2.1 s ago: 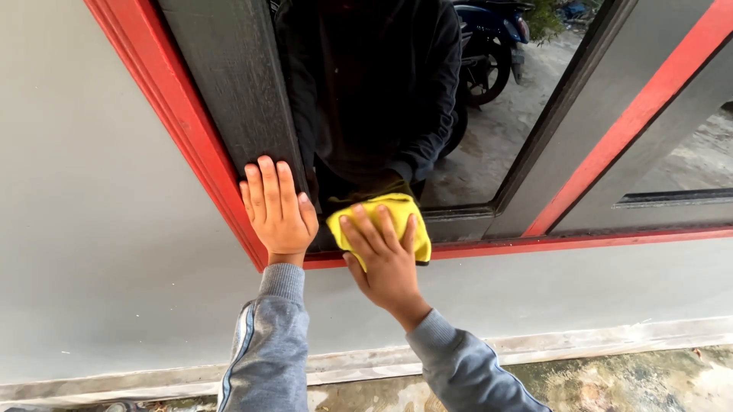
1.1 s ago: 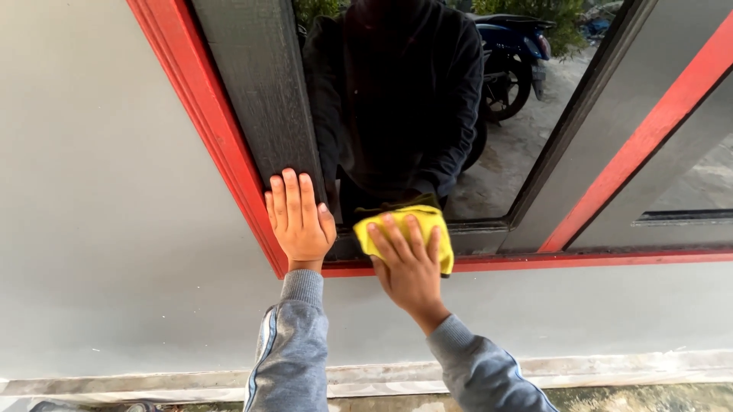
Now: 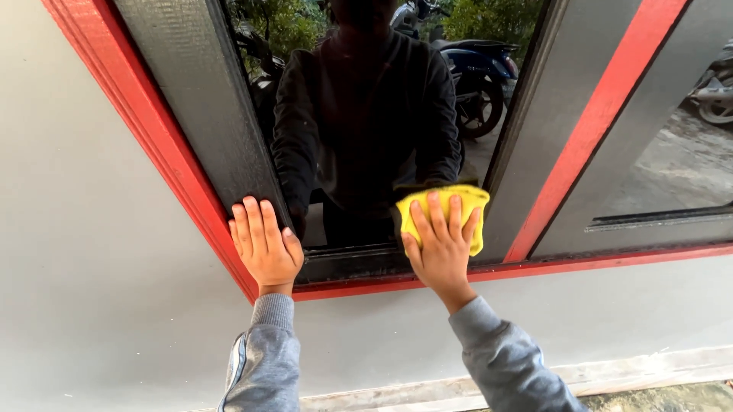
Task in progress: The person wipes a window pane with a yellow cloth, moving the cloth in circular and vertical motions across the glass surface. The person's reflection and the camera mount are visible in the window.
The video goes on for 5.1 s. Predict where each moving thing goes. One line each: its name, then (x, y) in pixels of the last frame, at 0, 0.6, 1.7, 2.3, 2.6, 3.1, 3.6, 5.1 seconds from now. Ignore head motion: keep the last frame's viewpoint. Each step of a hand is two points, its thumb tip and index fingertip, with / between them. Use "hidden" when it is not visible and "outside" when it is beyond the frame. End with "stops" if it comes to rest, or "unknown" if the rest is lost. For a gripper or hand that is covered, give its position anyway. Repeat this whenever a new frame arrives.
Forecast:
yellow cleaning cloth: (442, 220) (453, 160) (400, 225) (385, 128) (364, 225) (342, 118) (341, 218) (340, 178)
right hand: (404, 235)/(412, 202) (400, 179)/(416, 131) (363, 240)/(369, 208) (329, 150)/(345, 94) (326, 243)/(329, 210) (283, 133)/(286, 76) (303, 235)/(304, 199) (297, 193)/(295, 150)

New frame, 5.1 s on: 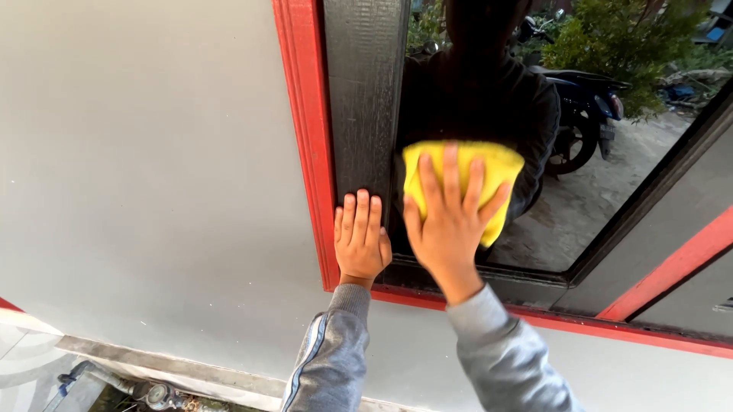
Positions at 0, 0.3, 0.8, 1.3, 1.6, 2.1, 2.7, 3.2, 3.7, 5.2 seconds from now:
yellow cleaning cloth: (459, 189) (439, 255) (541, 292) (439, 285) (470, 249) (477, 254) (427, 221) (568, 199) (466, 190) (482, 81)
left hand: (379, 228)/(377, 196) (380, 229)/(378, 197) (383, 227)/(376, 198) (379, 233)/(374, 202) (374, 231)/(370, 201) (367, 230)/(365, 200) (368, 233)/(368, 204) (377, 237)/(372, 207) (370, 227)/(354, 196) (388, 3)/outside
right hand: (408, 195)/(420, 151) (406, 265)/(403, 233) (508, 298)/(519, 269) (408, 291)/(411, 257) (430, 246)/(446, 217) (431, 257)/(456, 227) (384, 230)/(396, 196) (494, 203)/(535, 156) (437, 230)/(404, 192) (471, 160)/(414, 141)

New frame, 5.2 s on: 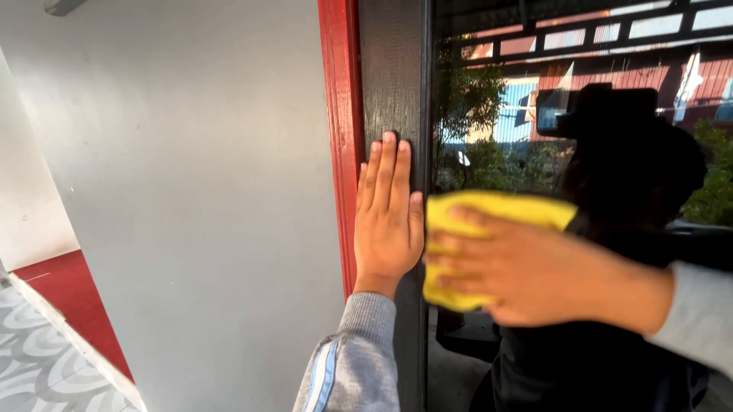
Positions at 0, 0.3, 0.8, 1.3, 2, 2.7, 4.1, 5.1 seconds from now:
yellow cleaning cloth: (490, 246) (513, 169) (506, 196) (514, 197) (650, 149) (592, 133) (559, 39) (502, 317)
left hand: (414, 193)/(404, 147) (414, 196)/(403, 150) (409, 197)/(399, 150) (405, 203)/(399, 155) (405, 208)/(398, 163) (409, 197)/(401, 159) (429, 97)/(418, 37) (428, 105)/(419, 45)
right hand: (486, 310)/(432, 285) (487, 239)/(436, 209) (472, 271)/(427, 229) (454, 262)/(435, 205) (545, 178)/(574, 102) (518, 189)/(496, 128) (476, 98)/(479, 18) (488, 370)/(440, 322)

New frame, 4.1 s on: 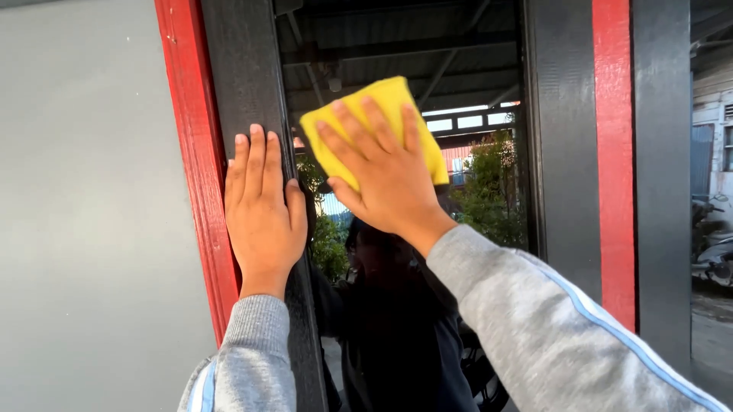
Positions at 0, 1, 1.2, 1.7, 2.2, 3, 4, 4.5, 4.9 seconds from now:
yellow cleaning cloth: (374, 140) (385, 360) (381, 287) (429, 104) (380, 216) (381, 205) (420, 126) (421, 144) (477, 151)
left hand: (288, 182)/(272, 136) (289, 188)/(275, 142) (289, 190)/(278, 143) (282, 188)/(276, 143) (273, 190)/(277, 147) (280, 195)/(279, 149) (281, 225)/(272, 173) (279, 227)/(271, 174) (286, 258)/(283, 210)
right hand: (328, 180)/(319, 124) outside/(335, 388) (379, 350)/(327, 317) (382, 138)/(378, 80) (355, 284)/(318, 233) (350, 264)/(318, 205) (368, 163)/(374, 97) (386, 198)/(362, 139) (424, 169)/(443, 113)

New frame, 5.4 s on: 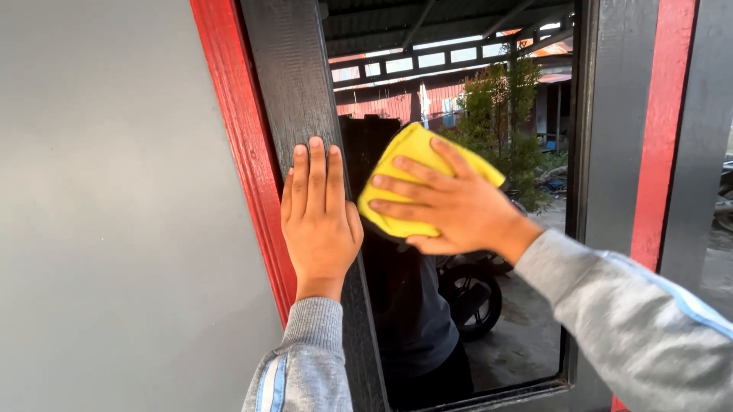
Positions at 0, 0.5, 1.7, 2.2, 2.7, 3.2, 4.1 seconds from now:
yellow cleaning cloth: (426, 183) (485, 74) (436, 132) (407, 76) (401, 147) (397, 90) (471, 160)
left hand: (333, 195)/(333, 150) (338, 199)/(337, 155) (337, 207)/(334, 165) (337, 213)/(327, 166) (337, 216)/(329, 170) (333, 224)/(325, 177) (349, 280)/(341, 239)
right hand: (408, 247)/(369, 205) (441, 125)/(437, 66) (388, 168)/(391, 105) (359, 103)/(356, 38) (355, 185)/(351, 128) (350, 128)/(343, 64) (424, 186)/(433, 130)

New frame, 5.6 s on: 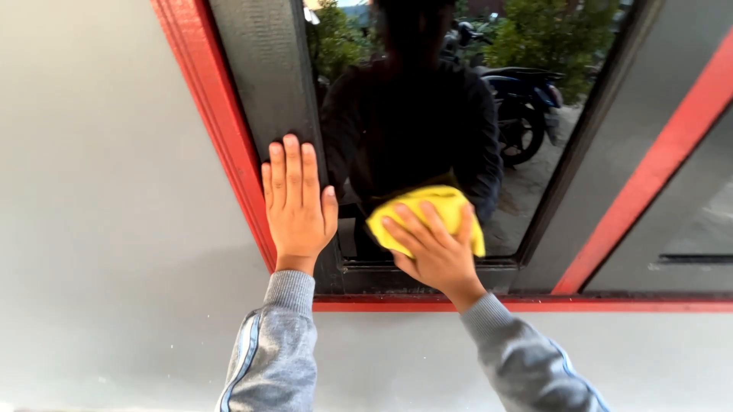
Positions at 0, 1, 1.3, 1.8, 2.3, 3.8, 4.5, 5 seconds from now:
yellow cleaning cloth: (426, 222) (415, 255) (497, 260) (487, 267) (415, 267) (479, 271) (398, 265) (497, 265)
left hand: (329, 186)/(307, 145) (340, 221)/(313, 192) (342, 227)/(314, 200) (343, 228)/(317, 202) (342, 230)/(318, 205) (327, 235)/(312, 209) (330, 238)/(318, 213) (340, 235)/(314, 212)
right hand: (391, 252)/(380, 219) (384, 273)/(381, 242) (451, 277)/(473, 246) (441, 279)/(466, 252) (387, 285)/(384, 258) (445, 288)/(457, 255) (372, 282)/(372, 249) (461, 281)/(474, 250)

